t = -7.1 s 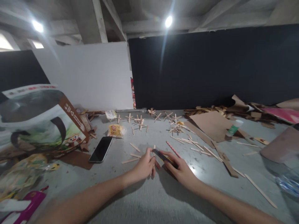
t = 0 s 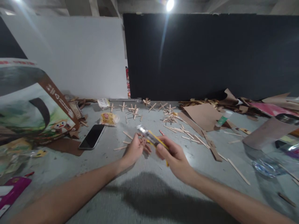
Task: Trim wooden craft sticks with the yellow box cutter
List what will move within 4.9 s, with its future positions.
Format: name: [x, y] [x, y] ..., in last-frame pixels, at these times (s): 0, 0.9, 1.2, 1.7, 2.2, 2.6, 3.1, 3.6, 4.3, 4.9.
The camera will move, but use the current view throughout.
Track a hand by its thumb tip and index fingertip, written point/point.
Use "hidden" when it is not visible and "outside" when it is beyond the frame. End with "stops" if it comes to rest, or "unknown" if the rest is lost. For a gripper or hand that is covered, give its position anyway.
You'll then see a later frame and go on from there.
yellow box cutter: [155, 141] [159, 145] [158, 147] [159, 146] [160, 145] [159, 145] [158, 144] [161, 142] [166, 137] [169, 131]
short wooden craft stick: [143, 139] [143, 135] [145, 135] [145, 135] [146, 134] [146, 133] [146, 134] [146, 134] [148, 143] [152, 153]
left hand: [150, 139]/[144, 138] [150, 137]/[144, 139] [149, 138]/[146, 141] [150, 139]/[147, 139] [150, 138]/[147, 138] [148, 135]/[147, 140] [147, 134]/[145, 143] [146, 135]/[145, 144] [149, 142]/[147, 147] [149, 150]/[151, 148]
right hand: [157, 147]/[152, 148] [159, 149]/[154, 142] stops

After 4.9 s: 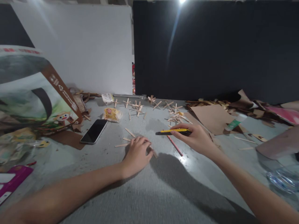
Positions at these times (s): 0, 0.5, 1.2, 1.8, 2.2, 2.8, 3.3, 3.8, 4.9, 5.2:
yellow box cutter: [174, 131] [173, 140] [171, 141] [171, 142] [171, 143] [165, 146] stops
left hand: [151, 149]/[153, 147] [155, 152]/[155, 149] [159, 159]/[157, 144] stops
right hand: [171, 131]/[170, 133] [168, 139]/[167, 141] [167, 141]/[165, 143] [167, 142]/[165, 144] [167, 143]/[165, 146] [167, 147]/[162, 148] [168, 146]/[158, 150] stops

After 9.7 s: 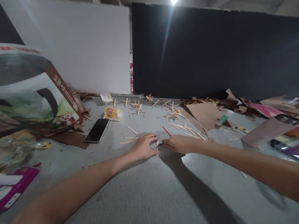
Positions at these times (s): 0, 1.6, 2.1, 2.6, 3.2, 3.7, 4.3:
yellow box cutter: [164, 144] hidden [159, 143] stops

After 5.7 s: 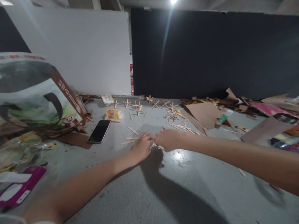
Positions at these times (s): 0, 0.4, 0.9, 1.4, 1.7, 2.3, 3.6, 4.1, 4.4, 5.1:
yellow box cutter: hidden hidden hidden hidden hidden [160, 138] [168, 146] [167, 146] [167, 146] [168, 149]
short wooden craft stick: [155, 144] [156, 145] [157, 146] [154, 149] [154, 150] [154, 150] [155, 133] [157, 134] stops
left hand: [149, 147]/[156, 147] [151, 155]/[158, 157] [147, 149]/[159, 143] [148, 149]/[154, 153] [145, 145]/[149, 147] [146, 137]/[150, 138] [157, 139]/[155, 137] [158, 141]/[157, 137] [157, 141]/[157, 137] [155, 142]/[157, 137]
right hand: [166, 148]/[161, 148] [167, 147]/[160, 146] [168, 147]/[163, 148] [168, 146]/[161, 146] [165, 146]/[157, 144] [163, 137]/[163, 141] [162, 142]/[163, 151] [162, 144]/[159, 150] [162, 144]/[160, 151] [160, 144]/[163, 153]

